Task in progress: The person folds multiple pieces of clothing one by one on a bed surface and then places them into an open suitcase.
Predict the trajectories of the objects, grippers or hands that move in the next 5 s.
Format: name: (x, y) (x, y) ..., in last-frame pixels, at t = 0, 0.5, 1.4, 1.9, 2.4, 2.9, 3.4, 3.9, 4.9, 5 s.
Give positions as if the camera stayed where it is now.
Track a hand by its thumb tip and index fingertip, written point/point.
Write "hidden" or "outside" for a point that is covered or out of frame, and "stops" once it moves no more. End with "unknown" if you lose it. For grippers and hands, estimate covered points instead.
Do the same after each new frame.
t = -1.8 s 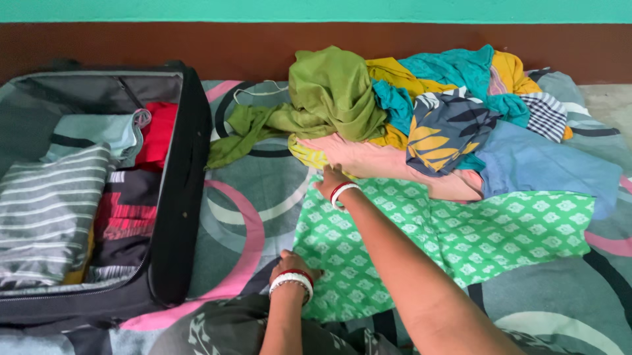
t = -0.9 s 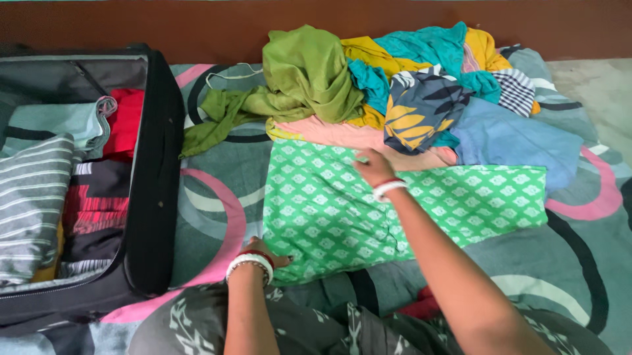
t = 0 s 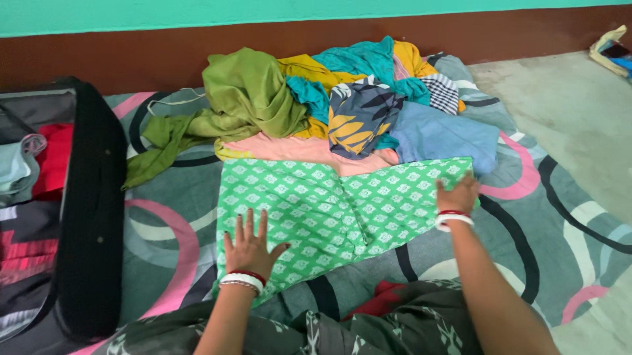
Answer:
green garment with white print: (331, 215) (332, 214) (286, 218) (287, 220) (281, 222) (282, 220) (284, 224) (278, 224) (307, 231) (307, 233)
left hand: (290, 245)/(263, 209) (309, 263)/(291, 231) (274, 221)/(276, 225) (273, 221)/(261, 223) (253, 216)/(246, 219) (245, 224)/(225, 216) (242, 227)/(214, 212) (225, 233)/(200, 205) (252, 268)/(219, 258) (258, 268)/(219, 265)
right hand: (437, 184)/(471, 174) (463, 184)/(470, 186) (286, 222)/(287, 201) (361, 217)/(370, 207) (333, 227)/(339, 202) (347, 182)/(346, 171) (344, 178)/(343, 168) (337, 251)/(335, 247) (373, 234)/(374, 233) (373, 238)/(377, 236)

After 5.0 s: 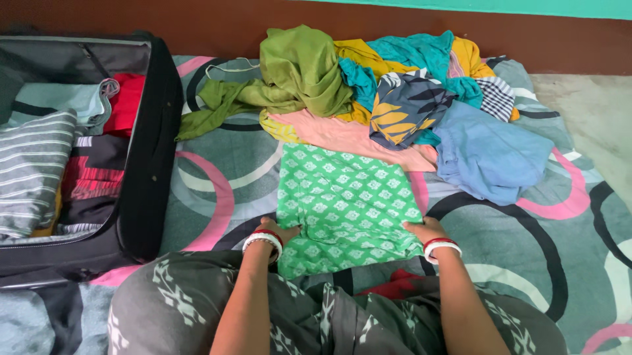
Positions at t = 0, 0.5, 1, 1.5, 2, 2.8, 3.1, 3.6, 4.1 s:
left hand: (299, 230)/(265, 224) (299, 258)/(278, 253) (274, 224)/(277, 231) (299, 236)/(286, 234) (283, 228)/(268, 224) (321, 218)/(312, 195) (318, 211)/(315, 187) (317, 216)/(310, 192) (318, 217)/(311, 191)
right hand: (406, 224)/(410, 224) (358, 243)/(360, 233) (312, 325)/(305, 314) (305, 277)/(317, 263) (306, 277)/(308, 277) (383, 174)/(382, 166) (398, 167)/(392, 164) (386, 161)/(384, 150) (303, 166)/(292, 153)

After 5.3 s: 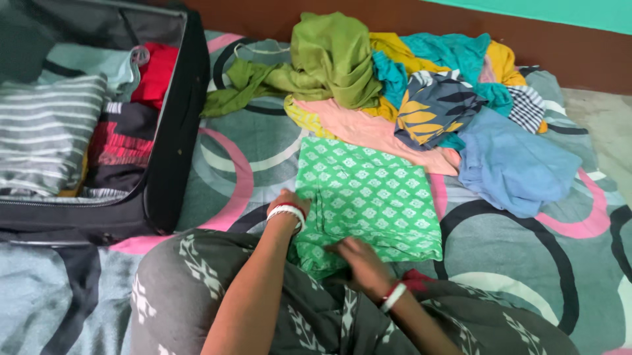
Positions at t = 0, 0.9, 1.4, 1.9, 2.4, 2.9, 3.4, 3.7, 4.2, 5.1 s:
green garment with white print: (365, 205) (364, 205) (359, 205) (368, 206) (367, 197) (371, 190) (370, 187) (367, 185) (371, 188) (383, 188)
left hand: (310, 197)/(284, 194) (316, 200)/(293, 207) (297, 187)/(290, 206) (324, 246)/(293, 213) (303, 195)/(293, 193) (318, 198)/(297, 178) (316, 188)/(301, 187) (314, 187)/(289, 180) (315, 186)/(292, 187) (351, 178)/(326, 168)
right hand: (334, 280)/(329, 248) (431, 218)/(435, 224) (411, 199)/(413, 198) (437, 220)/(436, 220) (434, 221)/(437, 218) (429, 224)/(439, 200) (408, 221)/(411, 218) (397, 217)/(407, 193) (329, 208)/(335, 183) (363, 175)/(370, 168)

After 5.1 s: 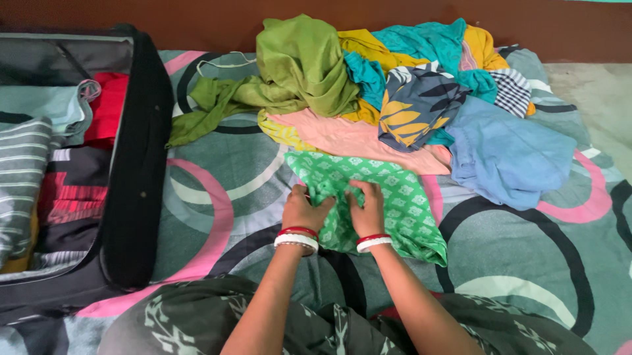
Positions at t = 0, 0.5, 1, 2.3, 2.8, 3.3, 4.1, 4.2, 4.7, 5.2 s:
green garment with white print: (370, 205) (386, 207) (401, 213) (395, 217) (355, 226) stops
left hand: (333, 200)/(305, 190) (370, 216)/(364, 201) (368, 228)/(353, 208) (376, 240)/(361, 229) (346, 251)/(304, 218) (365, 248)/(352, 217) (354, 233)/(341, 203) (355, 234)/(341, 204) (365, 247)/(345, 213) (340, 245)/(310, 222)
right hand: (346, 193)/(354, 183) (375, 196)/(368, 193) (434, 210)/(431, 209) (417, 206)/(416, 210) (387, 213)/(395, 202) (367, 225)/(363, 203) (352, 209)/(357, 185) (353, 209)/(357, 185) (373, 229)/(380, 207) (379, 234)/(387, 229)

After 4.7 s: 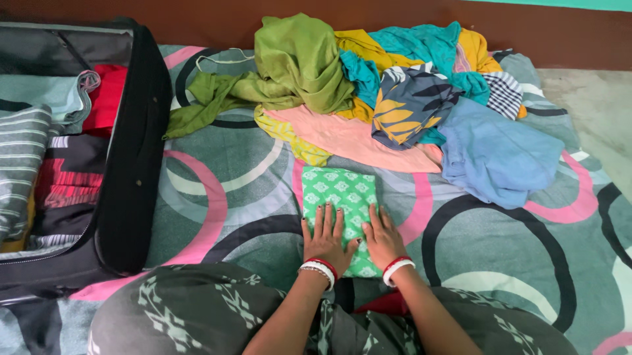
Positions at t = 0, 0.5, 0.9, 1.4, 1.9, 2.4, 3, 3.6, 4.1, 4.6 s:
green garment with white print: (343, 221) (345, 222) (347, 223) (385, 198) (348, 230) (353, 228) (351, 227) (346, 234) stops
left hand: (356, 241)/(338, 208) (333, 240)/(305, 217) (327, 227)/(312, 230) (326, 210)/(318, 212) (306, 213)/(315, 225) (314, 217)/(318, 217) (326, 236)/(312, 214) (326, 219)/(305, 227) (333, 229)/(312, 223) (332, 229)/(310, 228)
right hand: (365, 224)/(373, 203) (371, 229)/(380, 225) (374, 227)/(368, 223) (395, 206)/(398, 180) (340, 231)/(341, 222) (342, 236)/(344, 225) (385, 218)/(374, 204) (336, 218)/(334, 218) (317, 197)/(314, 192) (316, 189)/(315, 182)

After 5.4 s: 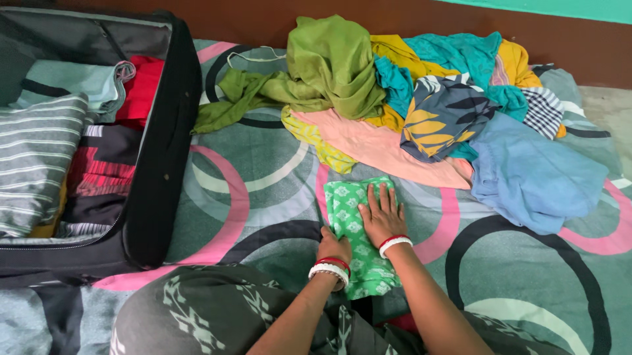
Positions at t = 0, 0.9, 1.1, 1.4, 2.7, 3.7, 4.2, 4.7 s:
left hand: (343, 236)/(328, 231) (343, 232)/(323, 210) (346, 228)/(325, 207) (347, 198)/(320, 183) (333, 193)/(324, 196) (359, 234)/(342, 224) (358, 233)/(338, 212) (360, 227)/(337, 203)
right hand: (361, 205)/(371, 185) (366, 238)/(379, 213) (366, 237)/(379, 212) (367, 235)/(379, 211) (370, 237)/(381, 213) (386, 231)/(402, 210) (400, 231)/(393, 230) (408, 225)/(397, 219)

